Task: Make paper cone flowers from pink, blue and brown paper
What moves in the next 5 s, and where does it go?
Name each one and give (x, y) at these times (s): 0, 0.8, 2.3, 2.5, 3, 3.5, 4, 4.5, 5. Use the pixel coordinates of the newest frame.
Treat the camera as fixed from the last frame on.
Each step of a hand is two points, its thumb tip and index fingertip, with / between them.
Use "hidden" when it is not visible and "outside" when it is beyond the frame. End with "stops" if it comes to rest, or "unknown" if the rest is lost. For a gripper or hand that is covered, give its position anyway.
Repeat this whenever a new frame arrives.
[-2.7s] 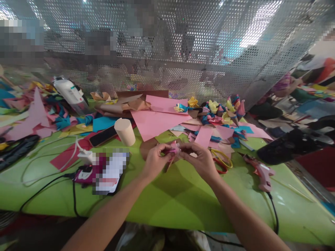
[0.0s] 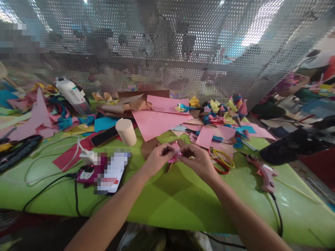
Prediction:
pink clay in clear plastic wrapper: (175, 153) (157, 142) (136, 152) stops
left hand: (180, 152)/(176, 154) (158, 142)/(158, 142) (180, 141)/(179, 151) (179, 146)/(179, 146) (178, 146)/(176, 149) (200, 180)/(201, 188) (186, 154)/(191, 154) (170, 145)/(174, 144) unknown
right hand: (178, 156)/(179, 156) (188, 147)/(188, 148) (202, 137)/(191, 136) (202, 137)/(190, 135) (187, 153)/(179, 140) (202, 139)/(193, 133) (204, 137)/(196, 132) (212, 149)/(196, 142) (198, 142)/(201, 118)

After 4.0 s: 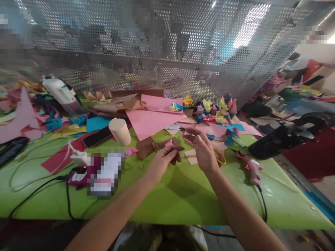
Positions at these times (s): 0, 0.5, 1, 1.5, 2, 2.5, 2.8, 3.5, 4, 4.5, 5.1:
left hand: (179, 152)/(184, 152) (164, 144)/(168, 143) unknown
right hand: (196, 135)/(189, 130) (203, 146)/(188, 140) (190, 140)/(193, 117) (137, 182)/(135, 144) (132, 182)/(134, 148) (158, 149)/(152, 128) (161, 159)/(160, 155) (198, 153)/(181, 152) (204, 150)/(176, 150) (245, 154)/(209, 150) (173, 180)/(168, 176)

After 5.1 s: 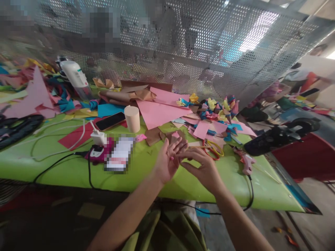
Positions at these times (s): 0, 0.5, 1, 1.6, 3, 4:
brown paper cone with pink swirl: (175, 137) (175, 137) (176, 141) (175, 131) (183, 136) (185, 137)
small pink clay ball: (172, 158) (199, 154) (205, 138) (196, 126) stops
left hand: (168, 139)/(182, 137) (194, 181)/(201, 177) (178, 142)/(170, 144) (176, 138)/(171, 133) (185, 147)/(184, 138) (186, 149)/(186, 138)
right hand: (182, 160)/(177, 156) (195, 156)/(197, 153) (204, 137)/(204, 136) (197, 125)/(195, 123) (198, 128)/(198, 127) (197, 129)/(196, 128)

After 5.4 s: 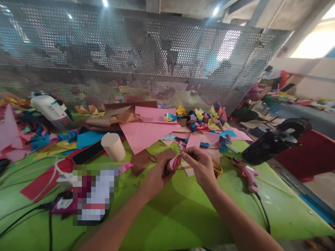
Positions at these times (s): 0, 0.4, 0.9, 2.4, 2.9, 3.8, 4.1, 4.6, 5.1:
brown paper cone with pink swirl: (171, 165) (171, 165) (173, 169) (174, 170) (174, 171) (174, 169) (174, 168) (173, 169) (174, 172)
left hand: (174, 172)/(174, 161) (178, 175)/(176, 158) (181, 181)/(179, 158) (183, 183)/(181, 160) (183, 186)/(184, 167) (182, 181)/(179, 160) (180, 178)/(179, 164) (182, 181)/(179, 159) (183, 187)/(185, 166)
right hand: (180, 154)/(181, 156) (183, 153)/(181, 148) (183, 156)/(181, 151) (182, 156)/(180, 151) (184, 157)/(180, 152) (181, 155)/(180, 149) (180, 157)/(180, 156) (183, 156)/(179, 150) (184, 159)/(180, 153)

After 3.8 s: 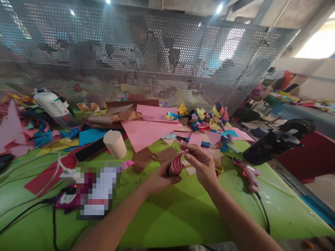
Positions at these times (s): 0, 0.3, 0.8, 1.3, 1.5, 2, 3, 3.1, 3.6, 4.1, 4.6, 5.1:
brown paper cone with pink swirl: (175, 167) (175, 166) (174, 167) (176, 169) (176, 170) (175, 164) (174, 161) (173, 161) (170, 162) (167, 163) (165, 164) (160, 172)
small pink clay ball: (183, 152) (184, 155) (182, 151) (183, 153) (183, 154) (183, 151) (173, 146) (172, 148) hidden hidden hidden hidden
large pink paper sheet: (146, 133) (146, 133) (146, 133) (146, 133) (146, 133) (146, 133) (146, 133) (146, 133) (142, 116) (144, 123) (146, 128) (145, 132)
blue clay in clear plastic wrapper: hidden hidden hidden hidden hidden hidden hidden hidden (134, 141) (134, 141) (134, 141) (146, 140)
left hand: (183, 179)/(180, 158) (181, 176)/(180, 163) (183, 179)/(180, 157) (185, 185)/(186, 165) (185, 185)/(186, 166) (183, 174)/(180, 160) (176, 173)/(171, 166) (175, 173)/(168, 167) (171, 177)/(163, 163) (165, 168)/(159, 164) (167, 160)/(164, 165) (147, 149)/(135, 136)
right hand: (183, 154)/(182, 147) (181, 155)/(182, 154) (185, 154)/(181, 149) (185, 157)/(182, 151) (184, 156)/(182, 152) (183, 153)/(184, 151) (176, 148)/(174, 146) (172, 146)/(169, 146) (162, 133)/(156, 126) (155, 137)/(150, 135) (140, 143)/(135, 143) (147, 139)/(150, 140)

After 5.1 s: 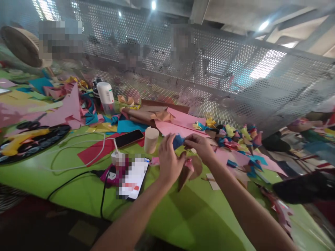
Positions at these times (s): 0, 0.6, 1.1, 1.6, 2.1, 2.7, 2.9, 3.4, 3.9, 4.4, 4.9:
blue clay in clear plastic wrapper: (178, 142) (189, 153) (192, 156) (193, 156) (188, 155) (188, 155) (188, 154) (187, 155) (187, 156) (189, 157) (189, 160)
left hand: (182, 151)/(176, 136) (191, 160)/(191, 143) (194, 164)/(196, 147) (196, 162)/(196, 151) (193, 156)/(192, 157) (194, 156)/(194, 155) (195, 156)/(193, 155) (193, 156)/(191, 156) (194, 157)/(190, 160) (195, 158)/(192, 161) (195, 158)/(191, 163)
right hand: (183, 141)/(183, 143) (200, 156)/(198, 159) (203, 159)/(200, 162) (202, 156)/(203, 161) (199, 157)/(199, 155) (195, 158)/(194, 155) (194, 159)/(195, 155) (193, 162)/(194, 151) (194, 160)/(193, 157) (194, 161)/(192, 158) (197, 160)/(194, 160)

